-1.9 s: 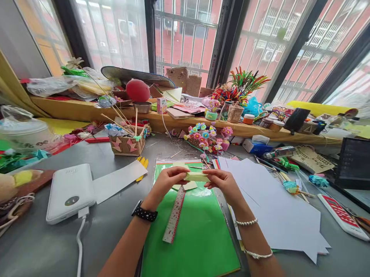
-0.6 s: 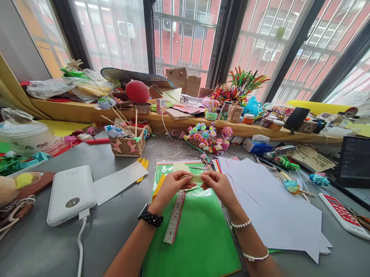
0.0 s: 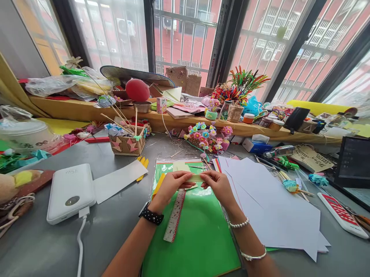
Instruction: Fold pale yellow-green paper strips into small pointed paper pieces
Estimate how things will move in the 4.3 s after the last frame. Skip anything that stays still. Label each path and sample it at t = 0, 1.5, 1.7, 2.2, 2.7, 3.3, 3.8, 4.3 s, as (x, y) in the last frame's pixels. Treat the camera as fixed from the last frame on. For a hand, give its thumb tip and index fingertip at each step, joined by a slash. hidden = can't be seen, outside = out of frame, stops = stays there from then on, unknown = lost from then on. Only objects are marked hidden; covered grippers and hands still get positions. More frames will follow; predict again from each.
pale yellow-green folded paper strip: (196, 178) (197, 177) (198, 177) (198, 176) (198, 179) (192, 175) (189, 174) (188, 175)
right hand: (202, 176)/(200, 177) (203, 174)/(200, 177) (204, 173)/(200, 176) (206, 171)/(206, 175) (206, 173)/(205, 175) (196, 179)/(195, 184) (198, 180)/(193, 176) (200, 181)/(190, 173)

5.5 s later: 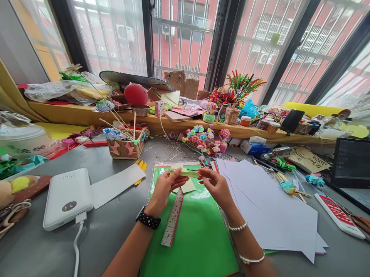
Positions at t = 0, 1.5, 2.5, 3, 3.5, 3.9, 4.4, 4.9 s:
pale yellow-green folded paper strip: (188, 173) (191, 174) (194, 174) (195, 181) (192, 196) (189, 185) (188, 176) (187, 176)
left hand: (182, 170)/(182, 171) (189, 178)/(191, 172) (186, 173)/(186, 172) (195, 183)/(197, 184) (197, 190)/(196, 196) (192, 180)/(193, 179) (189, 176)/(187, 176) (188, 175)/(189, 174)
right hand: (203, 178)/(198, 171) (202, 179)/(200, 174) (204, 176)/(204, 177) (199, 181)/(198, 181) (201, 178)/(201, 184) (198, 180)/(196, 184) (192, 184)/(192, 190) (193, 185)/(194, 189)

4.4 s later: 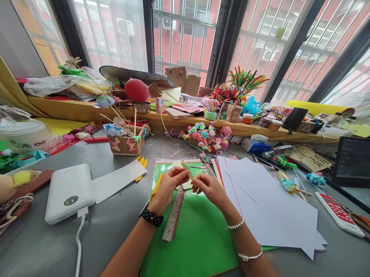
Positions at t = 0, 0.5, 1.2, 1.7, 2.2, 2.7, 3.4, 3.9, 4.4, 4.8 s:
pale yellow-green folded paper strip: (189, 172) (188, 173) (186, 172) (187, 172) (188, 172) (188, 175) (188, 174) (189, 172) (194, 182) (191, 182)
left hand: (189, 172)/(188, 173) (189, 171)/(189, 171) (186, 170)/(187, 168) (187, 170)/(188, 168) (189, 172)/(192, 169) (187, 170)/(189, 170) (190, 173)/(190, 172) (188, 170)/(187, 168) (194, 178)/(193, 175) (196, 177)/(193, 177)
right hand: (193, 180)/(193, 186) (193, 182)/(194, 185) (194, 179)/(193, 181) (197, 175)/(196, 185) (196, 177)/(192, 182) (193, 179)/(194, 184) (197, 175)/(195, 183) (201, 172)/(198, 178) (198, 179)/(199, 184) (205, 171)/(201, 175)

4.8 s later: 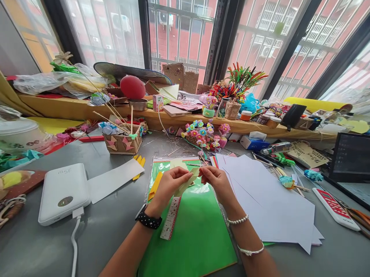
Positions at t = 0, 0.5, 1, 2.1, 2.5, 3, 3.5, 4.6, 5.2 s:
pale yellow-green folded paper strip: (188, 180) (188, 181) (188, 182) (183, 193) (186, 192) (186, 191) (186, 193) (179, 201) (184, 163)
left hand: (194, 175)/(191, 176) (194, 175)/(192, 178) (193, 174)/(191, 179) (195, 181)/(195, 186) (196, 181)/(198, 185) (196, 179)/(197, 186) (196, 180)/(195, 186) (195, 185)/(191, 192) (193, 174)/(196, 174)
right hand: (203, 169)/(198, 173) (200, 173)/(196, 173) (199, 175)/(197, 179) (196, 178)/(196, 181) (198, 173)/(193, 176) (196, 175)/(194, 177) (196, 173)/(195, 178) (194, 181)/(195, 185) (196, 172)/(195, 176)

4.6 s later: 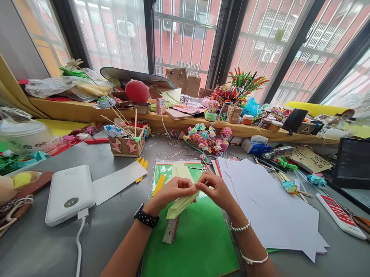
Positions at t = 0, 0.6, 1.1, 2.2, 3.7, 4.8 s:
pale yellow-green folded paper strip: (182, 203) (188, 166) (189, 164) (194, 164) (190, 166) (190, 166)
left hand: (199, 187)/(194, 195) (196, 177)/(199, 177) (193, 175)/(195, 178) (197, 180)/(197, 185) (196, 177)/(195, 184) (197, 178)/(197, 179)
right hand: (197, 184)/(198, 188) (199, 175)/(198, 178) (199, 177)/(196, 180) (199, 176)/(199, 180) (198, 177)/(195, 179) (198, 177)/(198, 182)

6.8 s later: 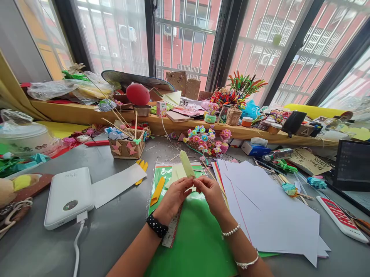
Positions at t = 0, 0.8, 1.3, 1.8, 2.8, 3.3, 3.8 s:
pale yellow-green folded paper strip: (187, 165) (186, 166) (189, 165) (187, 167) (192, 169) (204, 172) (201, 179)
left hand: (193, 179)/(196, 180) (190, 178)/(192, 179) (193, 180)/(195, 181) (194, 180)/(196, 181) (197, 180)/(196, 182) (199, 184)/(198, 181) (194, 181)/(195, 180)
right hand: (195, 181)/(194, 186) (194, 183)/(191, 186) (194, 183)/(194, 187) (194, 184)/(194, 189) (203, 175)/(200, 173) (202, 176)/(201, 182) (209, 174)/(207, 170)

